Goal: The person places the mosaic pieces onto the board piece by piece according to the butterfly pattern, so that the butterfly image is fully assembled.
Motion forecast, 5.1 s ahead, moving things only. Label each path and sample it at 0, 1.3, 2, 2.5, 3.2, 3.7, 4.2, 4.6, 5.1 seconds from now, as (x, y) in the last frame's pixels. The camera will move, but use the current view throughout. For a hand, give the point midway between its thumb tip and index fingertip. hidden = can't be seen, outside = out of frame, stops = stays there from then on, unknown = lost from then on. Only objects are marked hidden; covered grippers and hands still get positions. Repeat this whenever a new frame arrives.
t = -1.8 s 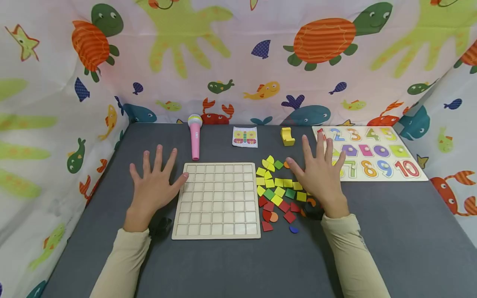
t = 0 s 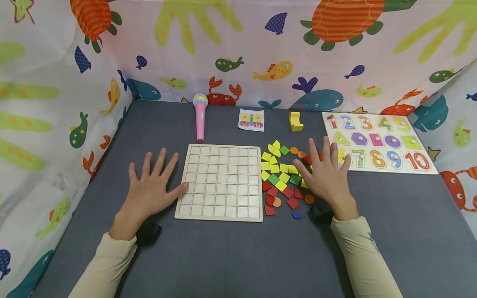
left hand: (184, 170) (191, 196) stops

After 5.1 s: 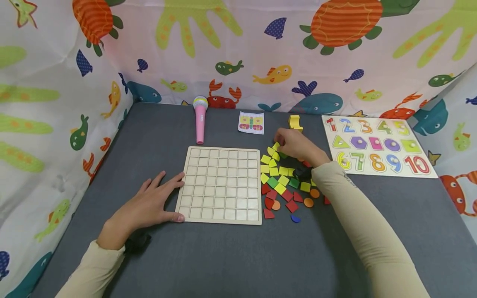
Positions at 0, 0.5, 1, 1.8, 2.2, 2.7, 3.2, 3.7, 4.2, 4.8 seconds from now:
yellow rounded mosaic tile: (277, 146) (267, 142) (242, 144) (200, 155) (194, 160) stops
right hand: (278, 146) (268, 141) (242, 141) (202, 153) (197, 157) (194, 159) (196, 160) (229, 157) (260, 157) (267, 160)

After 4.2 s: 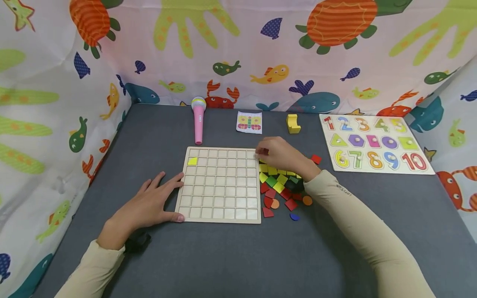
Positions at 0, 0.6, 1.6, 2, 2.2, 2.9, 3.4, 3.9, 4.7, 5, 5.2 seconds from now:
yellow square mosaic tile: hidden (264, 159) (260, 153) (238, 150) (225, 150) (201, 159) stops
right hand: (258, 156) (265, 160) (261, 151) (240, 148) (228, 148) (203, 156) (204, 159) (224, 154) (270, 150) stops

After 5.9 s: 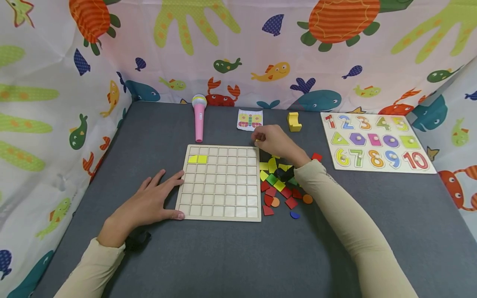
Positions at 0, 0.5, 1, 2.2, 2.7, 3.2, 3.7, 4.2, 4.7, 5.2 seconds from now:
yellow quarter-circle mosaic tile: (257, 142) (228, 151) (212, 148) (211, 159) stops
orange round mosaic tile: (292, 151) (292, 151) (292, 151) (292, 151) (292, 151) (293, 150) (293, 149) (293, 148) (274, 141) (244, 145)
right hand: (255, 142) (227, 150) (215, 148) (216, 158) (232, 162) (269, 153) (290, 148) (292, 148) (278, 140) (248, 144)

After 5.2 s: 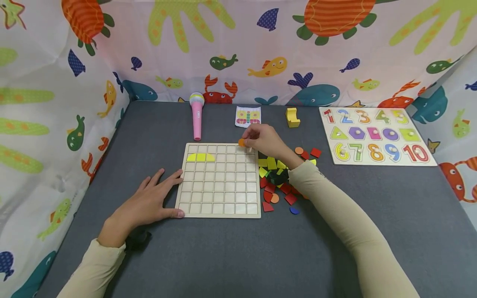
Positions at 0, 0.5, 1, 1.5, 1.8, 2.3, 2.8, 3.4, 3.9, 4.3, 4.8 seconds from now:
orange round mosaic tile: (242, 142) (223, 154) (220, 158) stops
yellow quarter-circle mosaic tile: (274, 150) (274, 150) (274, 150) (274, 150) (274, 150) (274, 150) (274, 150) (274, 150) (271, 144) (256, 139) (231, 153)
right hand: (246, 141) (226, 152) (221, 155) (223, 157) (233, 158) (266, 149) (285, 147) (275, 150) (272, 143) (257, 137) (232, 151)

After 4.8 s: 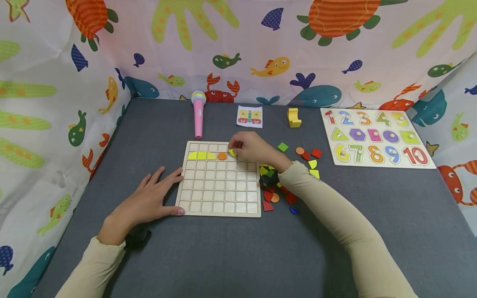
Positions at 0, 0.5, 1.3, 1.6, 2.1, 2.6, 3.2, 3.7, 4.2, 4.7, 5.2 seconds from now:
yellow square mosaic tile: (263, 162) (263, 162) (263, 162) (263, 162) (263, 162) (263, 162) (263, 162) (263, 156) (256, 148) (241, 154) (241, 156)
right hand: (234, 150) (231, 157) (237, 158) (243, 160) (266, 158) (273, 160) (270, 162) (263, 158) (257, 146) (243, 152) (243, 155)

